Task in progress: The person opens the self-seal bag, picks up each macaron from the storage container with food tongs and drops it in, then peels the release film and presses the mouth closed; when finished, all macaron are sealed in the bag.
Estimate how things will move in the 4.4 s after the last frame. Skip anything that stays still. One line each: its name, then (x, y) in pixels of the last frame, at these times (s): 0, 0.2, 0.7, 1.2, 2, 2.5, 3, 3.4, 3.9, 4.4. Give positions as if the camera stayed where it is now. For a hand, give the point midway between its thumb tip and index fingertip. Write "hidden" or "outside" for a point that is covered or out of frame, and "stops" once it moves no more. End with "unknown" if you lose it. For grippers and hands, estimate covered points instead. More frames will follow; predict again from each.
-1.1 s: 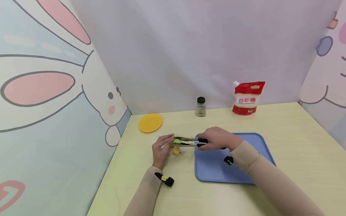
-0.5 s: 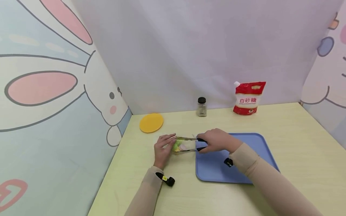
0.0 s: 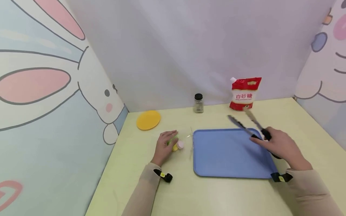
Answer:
metal food tongs with black handles: (258, 133) (280, 142) (282, 143) (293, 149) stops
clear self-seal bag with macarons: (179, 143) (177, 143) (178, 143) (181, 135) (195, 132) (216, 133) (212, 137) (212, 138) (210, 141) (208, 141)
green macaron: (176, 140) (175, 140) (175, 140) (181, 143) (201, 141) (221, 143) (218, 143) (218, 143) (214, 147) (211, 149)
left hand: (177, 136) (172, 128) (188, 134) (177, 121) (178, 120) (203, 122) (205, 120) (208, 124) (210, 125) (209, 121)
right hand: (261, 141) (282, 148) (283, 139) (204, 141) (209, 122) (227, 121) (204, 125) (206, 124) (207, 124) (214, 113)

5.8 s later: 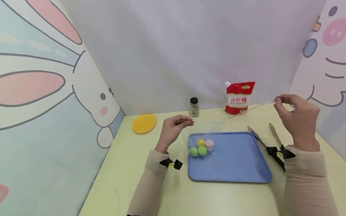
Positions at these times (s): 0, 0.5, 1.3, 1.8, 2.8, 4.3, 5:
clear self-seal bag with macarons: (201, 139) (196, 140) (200, 139) (209, 137) (211, 140) (211, 144) hidden
green macaron: (202, 151) (202, 150) (202, 153) (211, 146) (213, 150) (213, 153) hidden
left hand: (192, 122) (192, 122) (198, 126) (196, 125) (193, 125) (203, 137) unknown
right hand: (286, 98) (252, 121) (217, 124) (226, 128) (229, 126) (226, 138) unknown

